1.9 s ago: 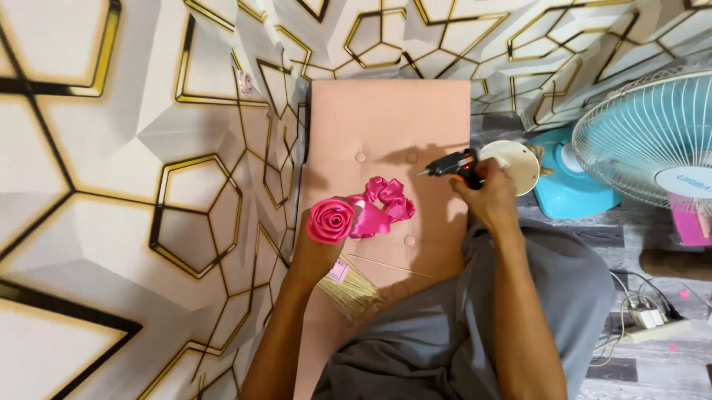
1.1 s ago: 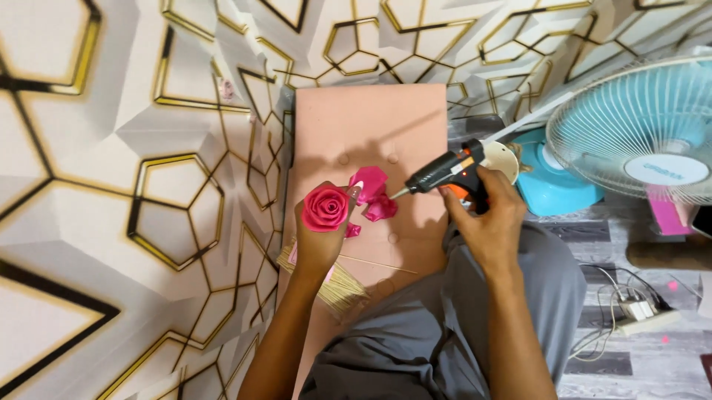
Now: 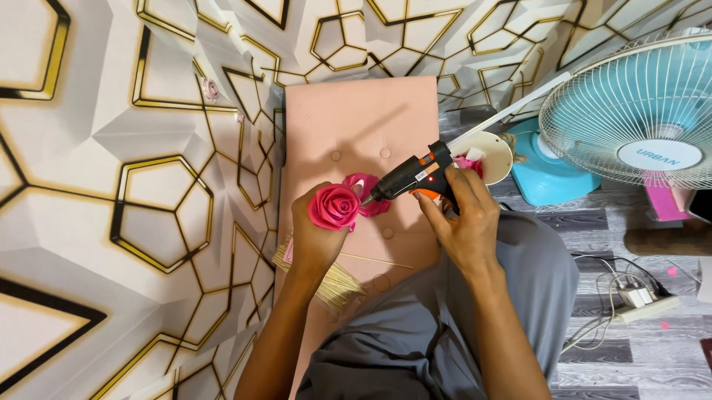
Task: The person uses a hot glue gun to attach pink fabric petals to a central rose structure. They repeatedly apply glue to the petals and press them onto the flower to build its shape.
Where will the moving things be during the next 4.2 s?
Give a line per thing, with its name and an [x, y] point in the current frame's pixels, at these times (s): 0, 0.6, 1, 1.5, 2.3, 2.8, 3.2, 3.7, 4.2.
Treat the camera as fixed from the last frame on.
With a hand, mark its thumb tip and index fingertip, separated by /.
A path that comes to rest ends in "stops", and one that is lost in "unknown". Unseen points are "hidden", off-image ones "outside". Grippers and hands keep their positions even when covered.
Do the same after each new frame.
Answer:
pink satin rose on a stick: [335, 207] [336, 205] [336, 204] [323, 204] [312, 205] [312, 206] [305, 218] [280, 233] [288, 228]
black hot glue gun: [416, 173] [417, 174] [417, 175] [421, 172] [433, 167] [435, 165] [435, 161] [416, 169] [419, 172]
pink satin petal: [363, 189] [363, 189] [362, 189] [360, 189] [358, 189] [360, 190] [364, 191] [349, 200] [367, 211]
left hand: [372, 195]/[354, 198] [371, 195]/[353, 195] [372, 195]/[356, 194] [361, 197]/[347, 203] [355, 192]/[344, 202] [357, 194]/[347, 200] [354, 199]/[349, 211] [333, 206]/[336, 223] [342, 216]/[347, 230]
right hand: [417, 193]/[443, 173] [421, 193]/[445, 173] [423, 191]/[446, 174] [425, 189]/[449, 170] [431, 183]/[454, 165] [432, 181]/[454, 165] [427, 180]/[449, 162] [413, 182]/[434, 174] [380, 196]/[371, 179]

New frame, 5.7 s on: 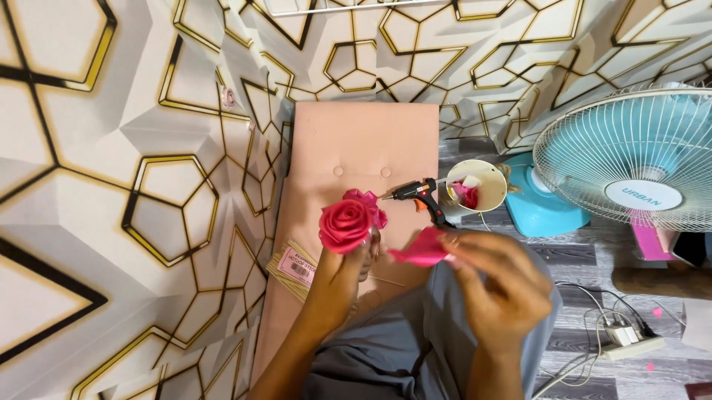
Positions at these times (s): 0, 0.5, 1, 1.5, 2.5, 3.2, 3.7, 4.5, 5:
pink satin rose on a stick: [345, 226] [373, 275] [390, 313] [399, 338] [406, 344] [410, 318] [409, 311] [414, 316] [420, 300]
pink satin petal: [423, 249] [417, 313] [437, 313] [436, 323] [428, 308] [438, 296] [436, 289] [435, 293] hidden
left hand: [368, 235]/[381, 243] [390, 285]/[400, 270] [406, 345]/[410, 325] [407, 359]/[397, 324] [403, 326]/[380, 292] [417, 330]/[391, 281] [417, 332]/[394, 277] [408, 349]/[402, 279] [413, 337]/[401, 274]
right hand: [448, 254]/[456, 246] [440, 342]/[448, 319] [432, 363]/[434, 342] [443, 386]/[439, 352] [458, 326]/[449, 258] [449, 304]/[447, 286] [450, 300]/[450, 283] [450, 304]/[458, 278] [476, 298]/[459, 271]

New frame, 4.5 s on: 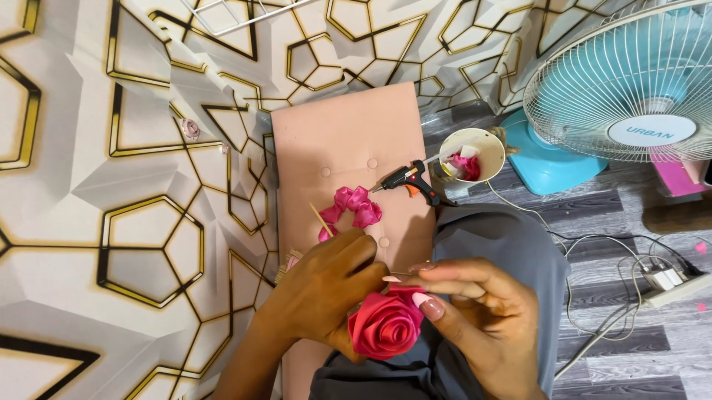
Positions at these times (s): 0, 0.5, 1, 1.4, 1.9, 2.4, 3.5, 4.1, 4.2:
pink satin rose on a stick: [386, 323] [389, 306] [394, 304] [397, 304] [403, 301] [390, 261] [407, 235] [399, 275] [410, 283]
left hand: [374, 364]/[375, 284] [376, 351]/[373, 279] [401, 333]/[370, 277] [401, 332]/[387, 269] [405, 323]/[383, 273] [412, 276]/[382, 247] [388, 255]/[406, 206] [367, 288]/[399, 265] [373, 287]/[400, 272]
right hand: [424, 304]/[427, 275] [444, 296]/[427, 268] [427, 289]/[427, 245] [427, 290]/[421, 257] [424, 283]/[459, 252] [453, 251]/[434, 232] [426, 241]/[421, 202] [460, 256]/[437, 233] [459, 257]/[438, 238]

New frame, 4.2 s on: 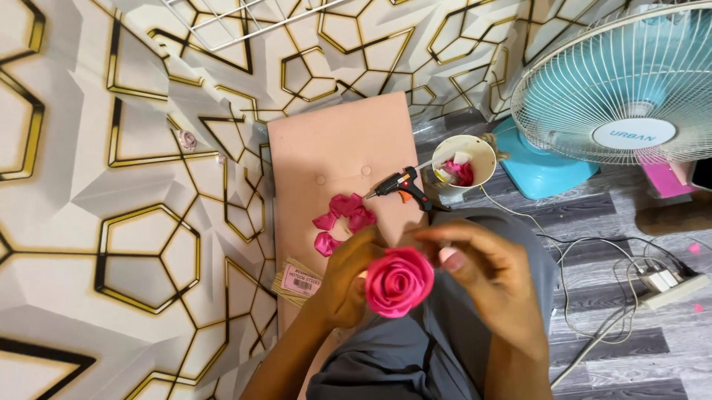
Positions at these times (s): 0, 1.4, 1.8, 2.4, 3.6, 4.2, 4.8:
pink satin rose on a stick: [398, 281] [406, 224] [403, 214] [380, 230] [366, 272] [253, 263] [244, 268]
pink satin petal: hidden hidden hidden hidden hidden [343, 226] [342, 241]
left hand: [361, 284]/[390, 272] [402, 241]/[397, 203] [399, 244]/[381, 189] [392, 234]/[382, 202] [378, 302]/[389, 255] [294, 249]/[283, 242] [278, 250]/[279, 257]
right hand: [444, 254]/[425, 237] [429, 215]/[427, 212] [428, 203]/[416, 200] [418, 218]/[401, 200] [364, 299]/[345, 271] [353, 223]/[346, 210] [354, 253]/[353, 245]

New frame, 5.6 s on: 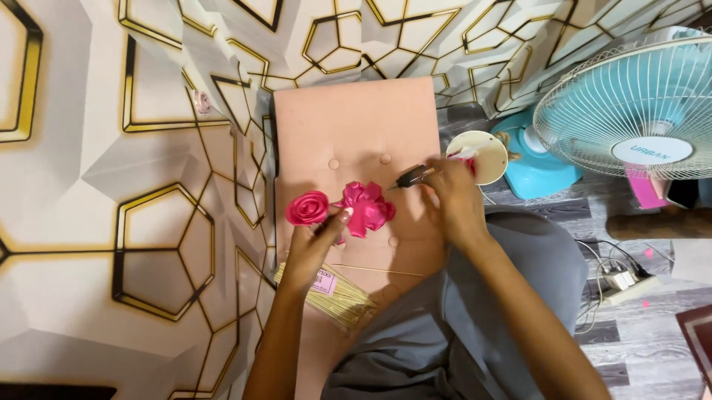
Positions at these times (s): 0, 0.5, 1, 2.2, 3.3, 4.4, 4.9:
pink satin rose on a stick: [308, 208] [289, 221] [330, 202] [338, 198] [344, 202] [346, 214] [338, 216]
black hot glue gun: [416, 176] [417, 176] [427, 169] [438, 174] [467, 168] [419, 161] [439, 172]
pink satin petal: [360, 218] [343, 219] [377, 208] [383, 201] [389, 207] [396, 224] [379, 230]
left hand: [348, 214]/[349, 213] [330, 218]/[332, 217] [360, 202]/[357, 192] [368, 199]/[364, 189] [378, 202]/[373, 195] [387, 213]/[383, 209] [369, 227]/[366, 223]
right hand: [424, 188]/[423, 179] [420, 187]/[440, 175] [439, 195]/[456, 167] [466, 195]/[483, 167] [484, 184]/[506, 163] [420, 175]/[439, 162] [420, 172]/[414, 154]

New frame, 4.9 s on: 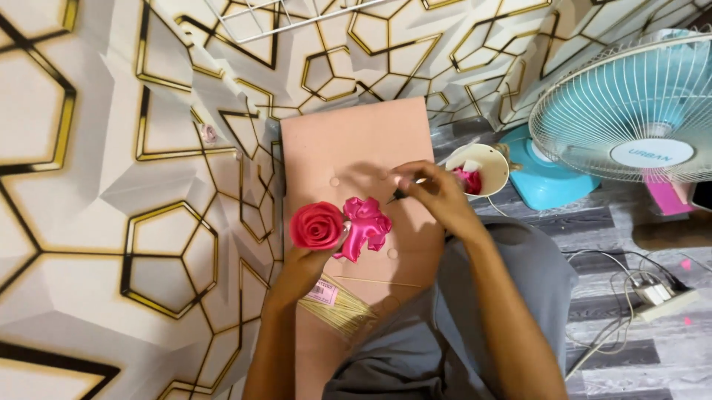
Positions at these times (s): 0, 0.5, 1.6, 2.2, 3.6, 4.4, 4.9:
pink satin rose on a stick: [317, 226] [374, 245] [344, 205] [377, 232] [391, 234] [398, 232] [402, 234]
pink satin petal: [355, 238] [381, 268] [411, 213] [409, 219] [414, 223] hidden hidden
left hand: [345, 235]/[342, 232] [385, 256]/[391, 262] [361, 218]/[378, 206] [380, 222]/[393, 214] [393, 233]/[392, 205] [397, 232]/[394, 205] [402, 230]/[398, 203]
right hand: [399, 184]/[395, 168] [396, 260]/[383, 231] [418, 212]/[421, 190] [416, 217]/[423, 190] [420, 230]/[414, 207] [436, 225]/[418, 206] [421, 238]/[414, 205]

